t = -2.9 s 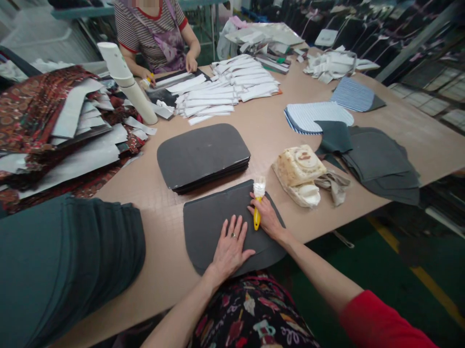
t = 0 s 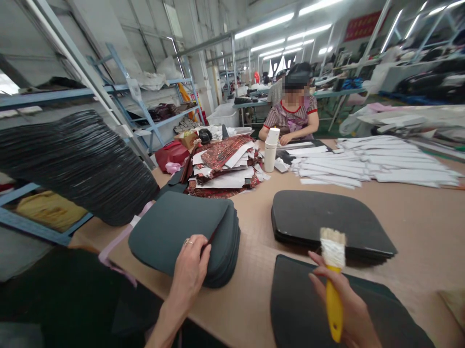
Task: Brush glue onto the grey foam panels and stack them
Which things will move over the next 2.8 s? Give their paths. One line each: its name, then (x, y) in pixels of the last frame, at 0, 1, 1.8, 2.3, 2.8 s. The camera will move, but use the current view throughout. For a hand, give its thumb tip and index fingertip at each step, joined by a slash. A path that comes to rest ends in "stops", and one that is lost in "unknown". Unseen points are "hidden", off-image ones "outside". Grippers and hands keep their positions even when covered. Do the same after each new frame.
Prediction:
yellow-handled glue brush: (333, 283) (394, 319) outside outside outside
dark green fabric panel: (178, 230) (309, 306) (351, 318) (353, 318) (349, 315)
left hand: (208, 246)/(210, 247) (272, 281)/(271, 278) (292, 285)/(281, 260) (321, 275)/(317, 259) (351, 278)/(345, 263)
right hand: (311, 282)/(314, 275) (369, 316)/(370, 308) outside outside outside

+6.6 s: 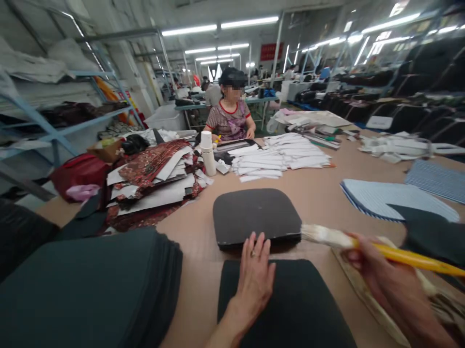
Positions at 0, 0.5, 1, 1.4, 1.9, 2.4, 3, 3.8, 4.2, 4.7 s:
yellow-handled glue brush: hidden (229, 218) (221, 215) (233, 177) (245, 175) (295, 172) (328, 222) (218, 205) (228, 182) (279, 226)
left hand: (267, 264)/(268, 242) (264, 248)/(267, 236) (264, 245)/(265, 234) (264, 246)/(264, 233) (267, 248)/(264, 231) (256, 243)/(264, 230) (257, 242)/(265, 230) (266, 251)/(265, 231) (265, 249)/(264, 233) (209, 228)/(219, 215)

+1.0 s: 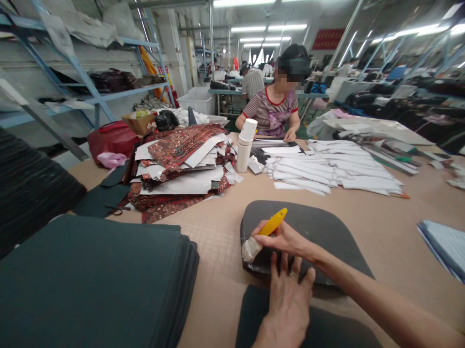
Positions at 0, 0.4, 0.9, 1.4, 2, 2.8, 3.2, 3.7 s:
yellow-handled glue brush: (264, 233) (283, 184) (298, 184) (377, 198) (447, 299) (259, 216) (275, 189) (366, 286)
left hand: (316, 289)/(315, 271) (315, 291)/(315, 270) (317, 293)/(314, 267) (297, 277)/(313, 265) (300, 277)/(316, 266) (319, 300)/(318, 269) (319, 298)/(316, 272) (242, 243)/(256, 228)
right hand: (256, 234)/(255, 235) (270, 184)/(270, 187) (292, 188)/(287, 187) (363, 197)/(355, 196) (419, 281)/(409, 275) (255, 217)/(256, 221) (271, 186)/(274, 195) (350, 267)/(338, 264)

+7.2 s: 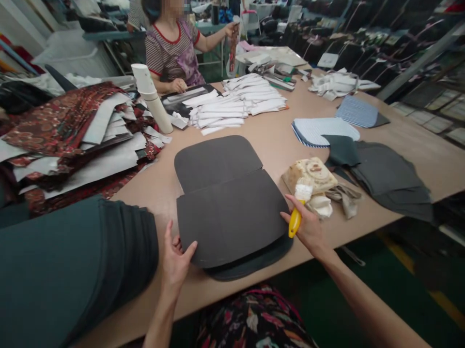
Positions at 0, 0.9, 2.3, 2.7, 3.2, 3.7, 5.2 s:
yellow-handled glue brush: (299, 210) (299, 220) (295, 219) (295, 220) (286, 223) hidden hidden
grey foam panel: (232, 217) (242, 231) (236, 230) (238, 229) (241, 231) (243, 232) (241, 215)
left hand: (198, 239)/(170, 222) (208, 246)/(203, 234) (209, 244)/(203, 233) (209, 244)/(204, 232) (207, 249)/(207, 235) (206, 252)/(206, 237) (260, 190)/(260, 192)
right hand: (282, 213)/(285, 196) (286, 227)/(286, 212) (286, 224)/(282, 212) (287, 224)/(282, 213) (280, 230)/(275, 224) unknown

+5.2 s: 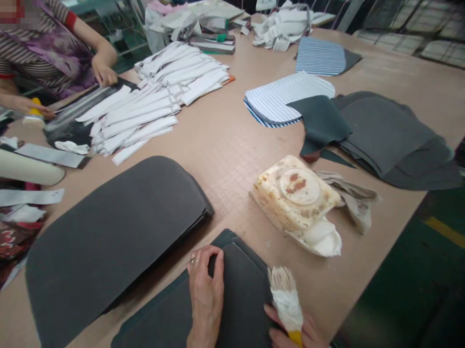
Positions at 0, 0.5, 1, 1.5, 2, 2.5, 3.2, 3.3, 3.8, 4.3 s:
yellow-handled glue brush: hidden hidden (299, 297) (274, 274) (273, 277) (265, 299) (264, 300) (264, 301) stops
grey foam panel: (200, 314) (199, 317) outside outside outside outside outside outside (229, 346) (233, 342)
left hand: (219, 253)/(221, 255) (220, 250)/(219, 247) (228, 324)/(228, 292) (227, 340)/(204, 298) outside unknown

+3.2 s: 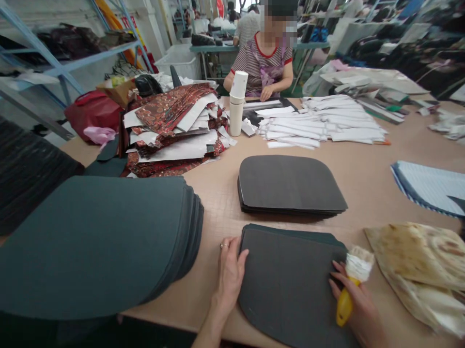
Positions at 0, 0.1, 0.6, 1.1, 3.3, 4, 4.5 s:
yellow-handled glue brush: (352, 284) (353, 285) (355, 284) (356, 285) (356, 284) (352, 283) (329, 265)
grey foam panel: (292, 288) (292, 288) (298, 283) (297, 282) (287, 276) (295, 281) (295, 281)
left hand: (242, 249)/(244, 239) (244, 248)/(245, 236) (244, 250)/(248, 239) (246, 249)/(252, 240) (244, 241)/(247, 234) (251, 244)/(266, 232) (248, 245)/(266, 232)
right hand: (331, 286)/(332, 277) (332, 286)/(332, 277) (332, 285)/(332, 271) (332, 286)/(334, 276) (333, 284)/(334, 275) (333, 282)/(332, 273) (309, 266)/(311, 258)

